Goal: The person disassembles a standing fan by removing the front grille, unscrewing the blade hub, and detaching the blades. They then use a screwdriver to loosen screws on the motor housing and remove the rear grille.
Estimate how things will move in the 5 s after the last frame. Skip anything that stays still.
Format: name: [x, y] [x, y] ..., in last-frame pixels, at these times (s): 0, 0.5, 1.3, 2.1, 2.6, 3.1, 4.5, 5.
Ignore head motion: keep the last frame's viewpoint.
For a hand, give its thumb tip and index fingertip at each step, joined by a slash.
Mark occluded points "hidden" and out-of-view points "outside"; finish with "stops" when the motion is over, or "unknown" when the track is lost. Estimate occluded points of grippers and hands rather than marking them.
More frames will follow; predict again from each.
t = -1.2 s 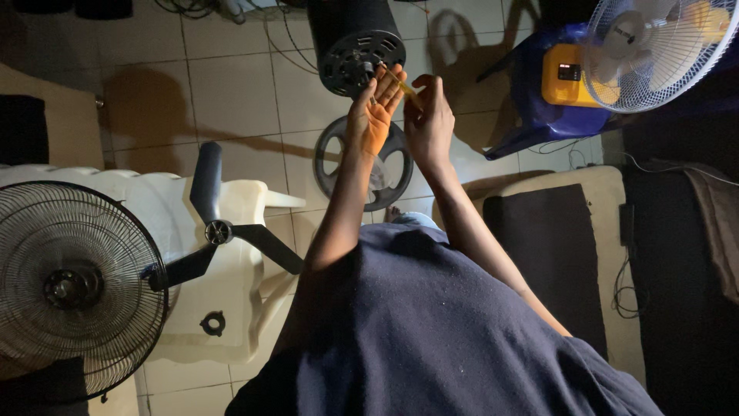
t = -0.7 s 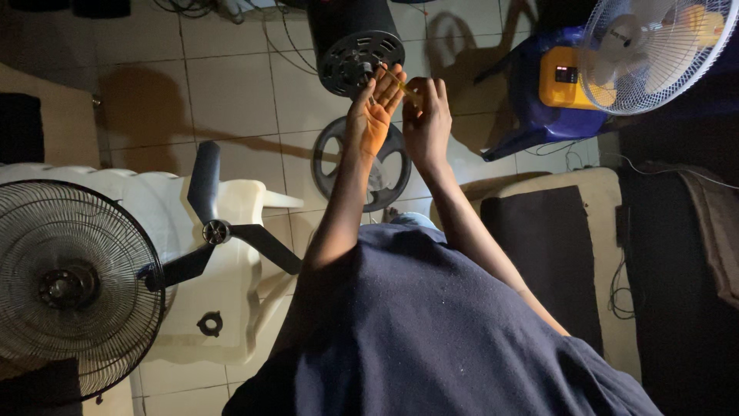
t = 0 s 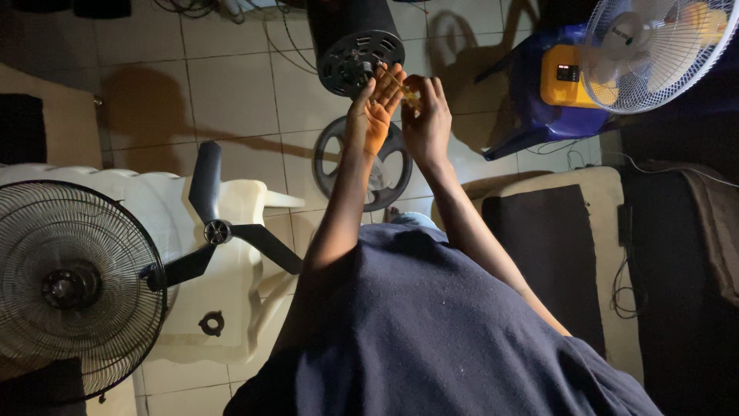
small yellow screwdriver: [403, 88] [404, 89] [402, 90] [399, 88] [409, 85] [406, 77] [402, 89] [409, 108]
left hand: [370, 83]/[384, 65] [371, 84]/[384, 67] [372, 83]/[385, 66] [373, 83]/[386, 66] [369, 84]/[385, 68] [346, 82]/[382, 69] [379, 107]/[384, 109] [382, 127]/[399, 128]
right hand: [409, 100]/[411, 80] [408, 94]/[417, 76] [410, 109]/[408, 92] [402, 107]/[399, 98] [416, 101]/[413, 84] [411, 101]/[406, 95] [400, 108]/[395, 104] [411, 131]/[405, 125]

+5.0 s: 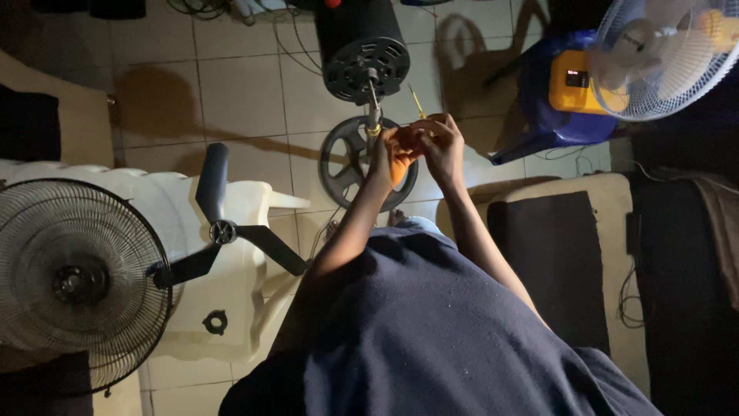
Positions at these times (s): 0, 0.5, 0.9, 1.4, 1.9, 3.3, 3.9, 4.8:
small yellow screwdriver: [420, 110] [396, 109] [393, 105] [393, 108] [398, 99] [408, 99] stops
left hand: [392, 129]/[410, 131] [367, 102]/[373, 109] [370, 89]/[377, 104] [376, 86]/[375, 103] [382, 87]/[379, 103] [388, 85]/[383, 96] [391, 85]/[383, 98] [386, 82]/[383, 90]
right hand: [422, 133]/[416, 127] [403, 113]/[396, 111] [402, 108]/[395, 105] [408, 109]/[393, 108] [402, 104]/[403, 96] [408, 102]/[405, 93] [409, 100]/[405, 97] [408, 99]/[403, 87]

